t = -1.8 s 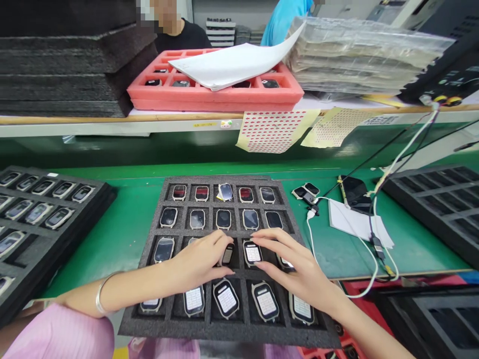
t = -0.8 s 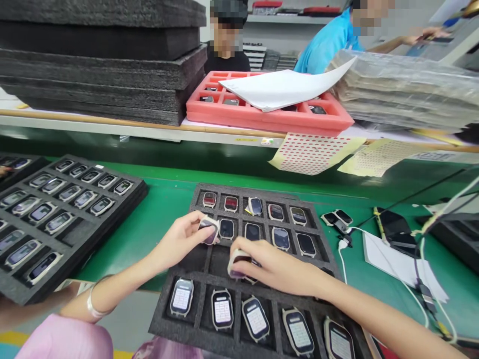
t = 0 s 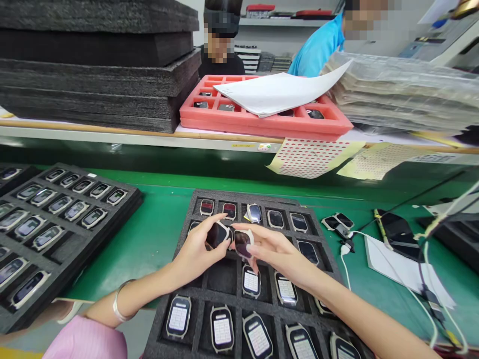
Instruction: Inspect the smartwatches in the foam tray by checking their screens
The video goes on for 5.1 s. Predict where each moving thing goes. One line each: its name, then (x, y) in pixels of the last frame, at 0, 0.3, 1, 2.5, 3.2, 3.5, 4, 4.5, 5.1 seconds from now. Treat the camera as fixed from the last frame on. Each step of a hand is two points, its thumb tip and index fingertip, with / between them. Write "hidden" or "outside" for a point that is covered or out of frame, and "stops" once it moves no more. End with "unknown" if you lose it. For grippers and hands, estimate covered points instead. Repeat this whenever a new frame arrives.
silver smartwatch body: (217, 235) (215, 237) (217, 244) (216, 244) (218, 235) (218, 235) (214, 244) stops
silver smartwatch body: (243, 243) (245, 249) (247, 251) (249, 251) (249, 241) (249, 242) (245, 248) (244, 250) (245, 254)
left hand: (226, 241)/(228, 215) (226, 242)/(225, 217) (224, 250)/(231, 227) (224, 251)/(229, 229) (218, 237)/(224, 220) (219, 237)/(224, 221) (222, 251)/(227, 233) stops
right hand: (247, 246)/(232, 224) (248, 250)/(231, 232) (249, 255)/(231, 236) (250, 254)/(233, 236) (248, 241)/(238, 219) (249, 242)/(239, 220) (245, 256)/(232, 234) (246, 262)/(233, 238) (246, 266)/(234, 243)

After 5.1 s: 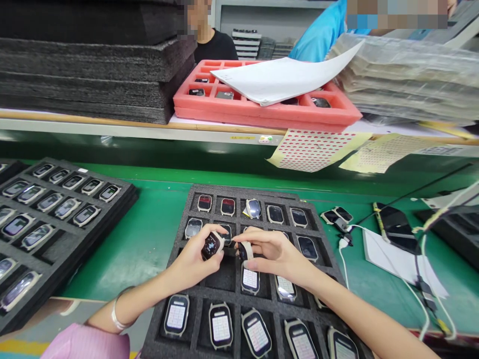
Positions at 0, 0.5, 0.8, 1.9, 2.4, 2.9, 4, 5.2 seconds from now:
silver smartwatch body: (245, 253) (246, 253) (247, 253) (246, 243) (248, 243) (244, 250) stops
left hand: (219, 251)/(226, 232) (218, 251)/(225, 232) (217, 251)/(226, 233) (215, 232)/(223, 221) (217, 235)/(223, 222) (219, 251)/(222, 235) stops
right hand: (247, 266)/(233, 241) (246, 267)/(234, 242) (247, 267)/(235, 244) (249, 242)/(235, 220) (248, 241)/(235, 219) (247, 257)/(235, 238) (248, 262)/(236, 241) (245, 264)/(234, 241)

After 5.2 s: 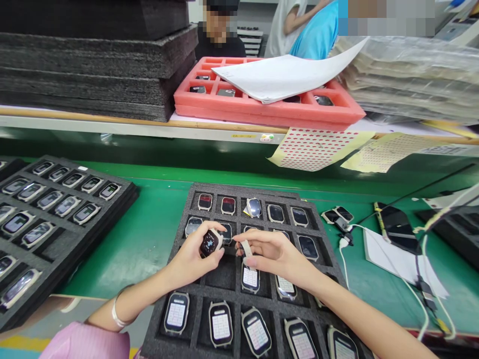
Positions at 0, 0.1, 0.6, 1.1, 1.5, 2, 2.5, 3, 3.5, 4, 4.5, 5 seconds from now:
silver smartwatch body: (210, 242) (210, 242) (210, 243) (210, 242) (214, 240) (219, 239) (218, 240) (203, 247) (198, 254) (196, 252) (196, 238) (209, 236)
silver smartwatch body: (245, 250) (245, 250) (246, 248) (248, 248) (245, 244) (248, 241) (248, 243) (227, 266) stops
silver smartwatch body: (227, 232) (227, 232) (227, 232) (227, 232) (227, 232) (227, 232) (227, 232) (227, 232) (227, 232) (220, 230) (229, 229) (241, 234)
left hand: (219, 249)/(224, 231) (219, 249)/(225, 231) (217, 249)/(224, 234) (218, 249)/(223, 229) (224, 250)/(225, 222) (218, 239)/(227, 223) (219, 240)/(228, 225) (206, 252)/(211, 230) (206, 251)/(209, 237) (206, 268)/(207, 233) (211, 247)/(210, 221) (221, 240)/(220, 223)
right hand: (245, 263)/(234, 240) (245, 262)/(234, 240) (246, 260)/(234, 239) (247, 261)/(235, 239) (247, 244)/(234, 230) (250, 236)/(237, 219) (247, 241)/(236, 221) (226, 286)/(216, 250) (229, 238)/(223, 228) (220, 238)/(221, 224) (223, 229)/(223, 226) (241, 233)/(227, 214)

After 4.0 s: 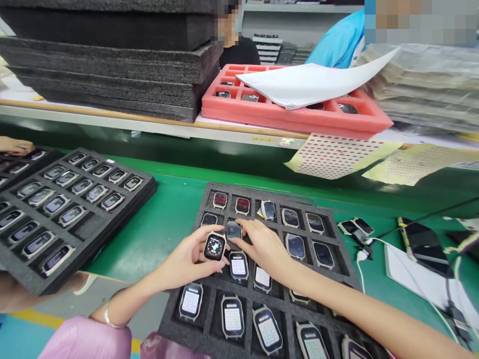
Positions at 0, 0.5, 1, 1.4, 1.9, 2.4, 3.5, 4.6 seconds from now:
silver smartwatch body: (215, 246) (216, 233) (226, 234) (227, 234) (227, 235) stops
silver smartwatch body: (234, 230) (245, 229) (257, 234) (253, 236) (257, 241) stops
left hand: (224, 261)/(225, 229) (230, 243)/(230, 218) (238, 238)/(237, 222) (239, 240)/(238, 222) (238, 243)/(238, 225) (234, 246)/(240, 229) stops
right hand: (235, 237)/(236, 224) (241, 227)/(241, 225) (260, 232)/(245, 214) (261, 232)/(245, 216) (261, 241)/(250, 229) (259, 248)/(249, 232) (261, 244)/(252, 228) (259, 244)/(250, 231)

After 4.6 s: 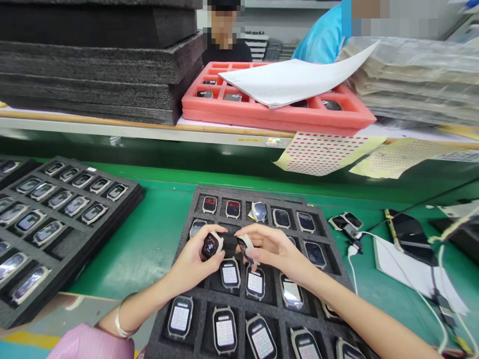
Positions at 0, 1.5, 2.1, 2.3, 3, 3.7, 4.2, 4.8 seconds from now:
silver smartwatch body: (212, 245) (216, 242) (195, 228) (190, 231) (207, 240) (209, 242) (210, 245) (209, 248)
silver smartwatch body: (246, 247) (245, 240) (238, 238) (236, 237) (229, 235) stops
silver smartwatch body: (197, 227) (197, 227) (200, 225) (202, 225) (237, 227) (242, 236) (240, 242) (239, 244)
left hand: (220, 253)/(225, 233) (216, 241)/(223, 223) (203, 228)/(199, 210) (203, 231)/(195, 210) (219, 246)/(216, 222) (219, 248)/(219, 223) (218, 251)/(222, 228) (217, 253)/(223, 232)
right hand: (246, 252)/(237, 237) (244, 250)/(236, 217) (209, 238)/(206, 237) (199, 231)/(198, 231) (239, 228)/(231, 207) (248, 236)/(232, 217) (248, 242)/(229, 224) (243, 245)/(229, 225)

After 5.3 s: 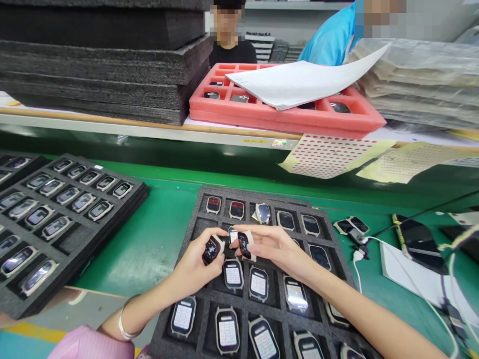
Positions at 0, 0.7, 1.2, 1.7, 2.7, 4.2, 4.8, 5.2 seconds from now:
silver smartwatch body: (245, 245) (247, 244) (249, 237) (251, 239) (247, 244) (249, 247) (247, 245) (250, 233)
left hand: (222, 253)/(227, 233) (224, 250)/(224, 226) (218, 243)/(225, 222) (220, 243)/(225, 225) (220, 255)/(225, 239) (219, 256)/(224, 240) (222, 253)/(224, 233) (217, 239)/(224, 224)
right hand: (248, 247)/(234, 227) (250, 245)/(234, 222) (251, 238)/(238, 216) (250, 234)/(239, 214) (250, 253)/(238, 229) (251, 255)/(238, 231) (250, 246)/(236, 226) (253, 230)/(240, 213)

